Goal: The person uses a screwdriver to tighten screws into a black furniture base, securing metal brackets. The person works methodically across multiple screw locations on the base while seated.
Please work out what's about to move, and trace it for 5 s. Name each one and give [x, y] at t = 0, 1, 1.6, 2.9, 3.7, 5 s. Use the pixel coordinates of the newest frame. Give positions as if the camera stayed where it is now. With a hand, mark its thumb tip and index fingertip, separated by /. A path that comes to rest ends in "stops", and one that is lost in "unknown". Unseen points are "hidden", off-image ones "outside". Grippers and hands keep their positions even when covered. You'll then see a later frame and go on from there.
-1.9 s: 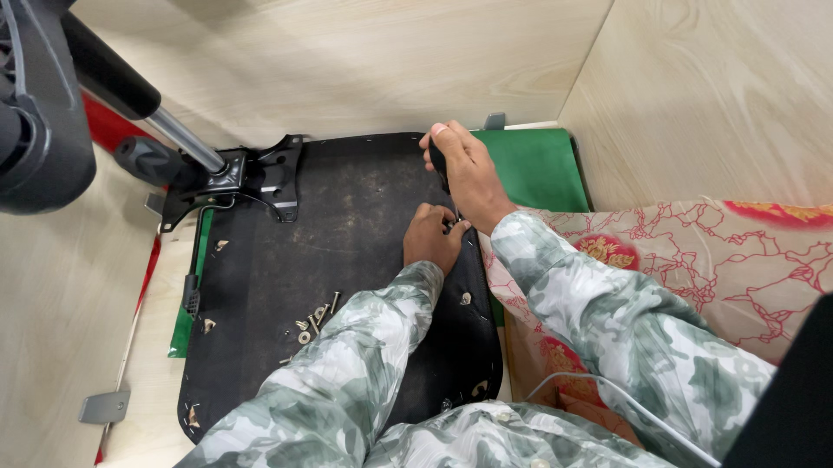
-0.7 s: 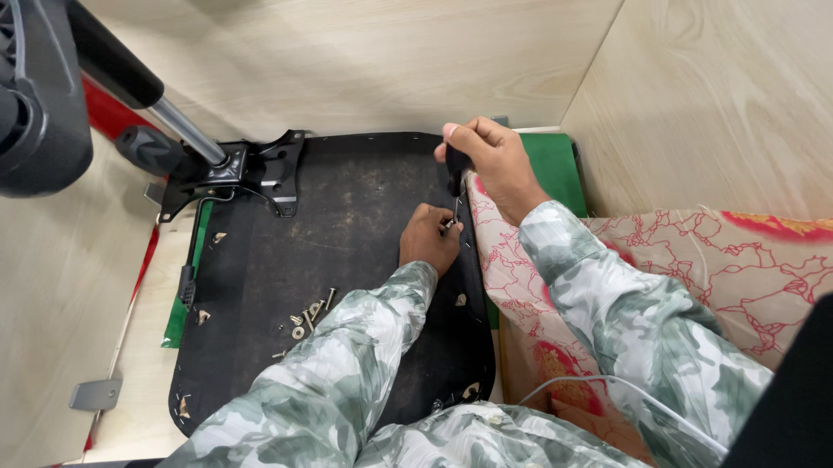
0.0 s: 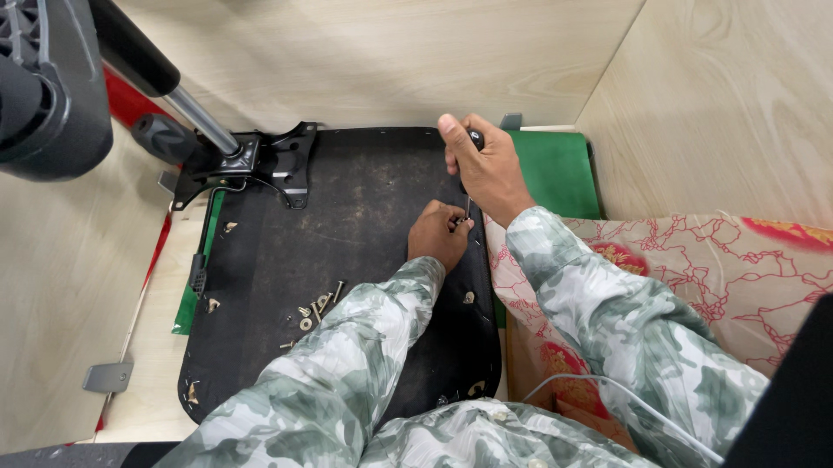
right hand: [445, 119]/[450, 151] [445, 123]/[451, 156] [450, 126]/[466, 148] [464, 136]/[458, 142] [453, 121]/[446, 142] [472, 122]/[486, 135]

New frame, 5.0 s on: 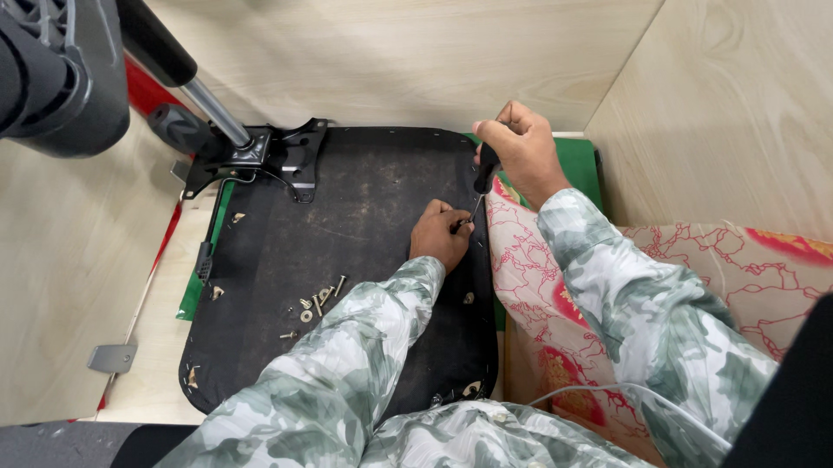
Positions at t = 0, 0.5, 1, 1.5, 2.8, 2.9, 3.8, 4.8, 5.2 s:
black-handled screwdriver: [485, 173] [486, 174] [468, 176] [486, 172] [482, 175] [476, 173] [481, 177] [482, 178] [475, 172]
right hand: [481, 125]/[494, 138] [494, 97]/[486, 146] [463, 130]/[466, 148] [490, 123]/[471, 144] [503, 107]/[477, 143] [498, 119]/[469, 135] [486, 110]/[470, 136] [477, 115]/[471, 147] [486, 116]/[466, 135]

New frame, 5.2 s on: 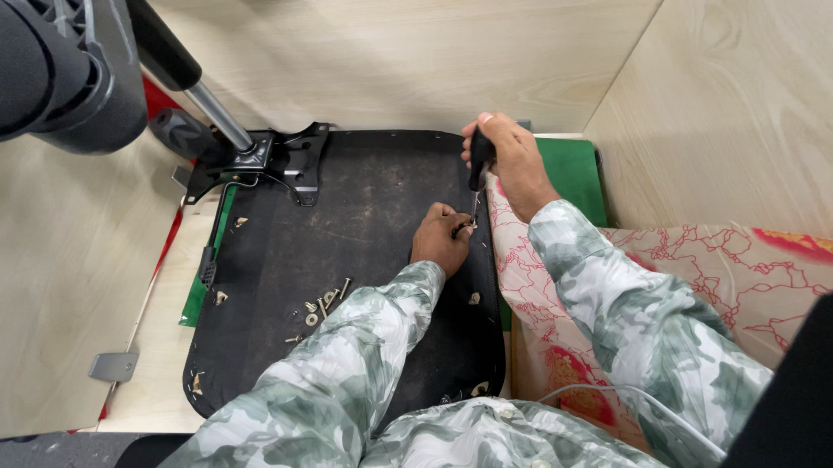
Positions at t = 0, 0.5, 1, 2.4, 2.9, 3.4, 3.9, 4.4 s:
right hand: [488, 115]/[468, 134] [468, 129]/[463, 138] [488, 105]/[471, 123] [466, 135]/[476, 149] [485, 110]/[477, 134] [491, 120]/[501, 135] [496, 105]/[482, 129] [482, 114]/[497, 136]

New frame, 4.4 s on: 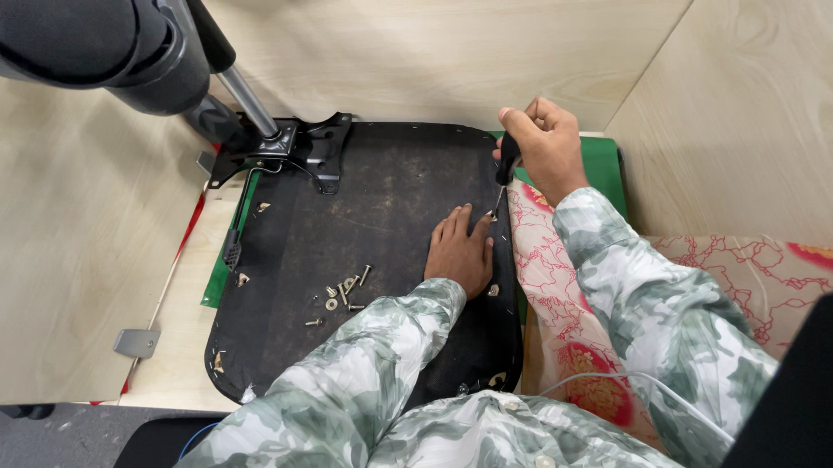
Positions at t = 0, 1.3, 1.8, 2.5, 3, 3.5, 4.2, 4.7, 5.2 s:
right hand: [509, 111]/[522, 133] [505, 113]/[504, 135] [520, 102]/[506, 123] [528, 92]/[507, 129] [507, 117]/[515, 133] [502, 100]/[499, 136] [512, 113]/[511, 130] [524, 98]/[503, 116] [514, 114]/[514, 126]

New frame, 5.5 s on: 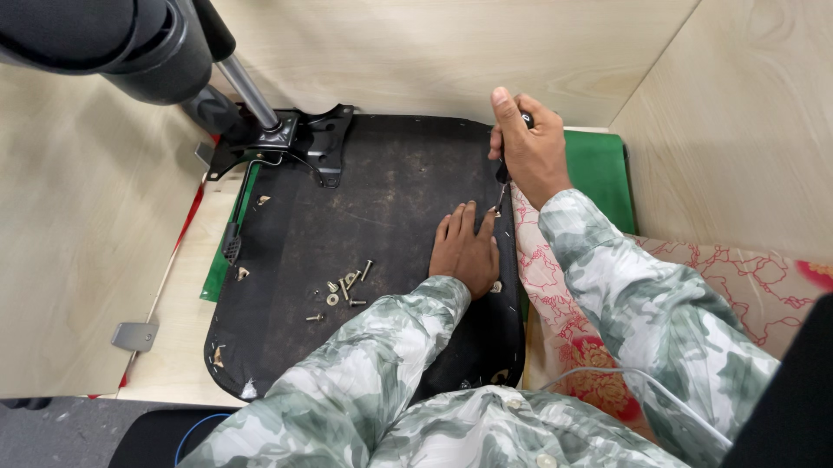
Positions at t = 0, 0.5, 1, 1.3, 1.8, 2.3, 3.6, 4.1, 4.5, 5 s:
right hand: [500, 96]/[496, 130] [511, 105]/[510, 123] [521, 87]/[517, 126] [532, 92]/[506, 112] [519, 108]/[520, 122] [535, 81]/[515, 122] [535, 88]/[511, 107] [510, 114]/[523, 123] [508, 97]/[505, 133] [509, 101]/[495, 119]

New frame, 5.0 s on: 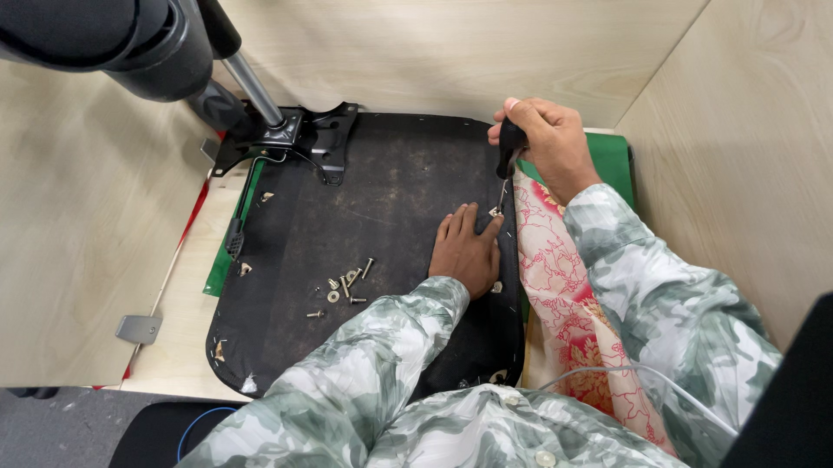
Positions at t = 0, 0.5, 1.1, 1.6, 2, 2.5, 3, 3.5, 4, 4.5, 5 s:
right hand: [515, 103]/[501, 120] [523, 112]/[513, 115] [536, 97]/[515, 112] [525, 111]/[514, 125] [526, 90]/[518, 119] [501, 108]/[500, 127] [504, 91]/[503, 125] [513, 110]/[509, 121] [529, 95]/[524, 125] [512, 104]/[499, 118] [509, 102]/[507, 114]

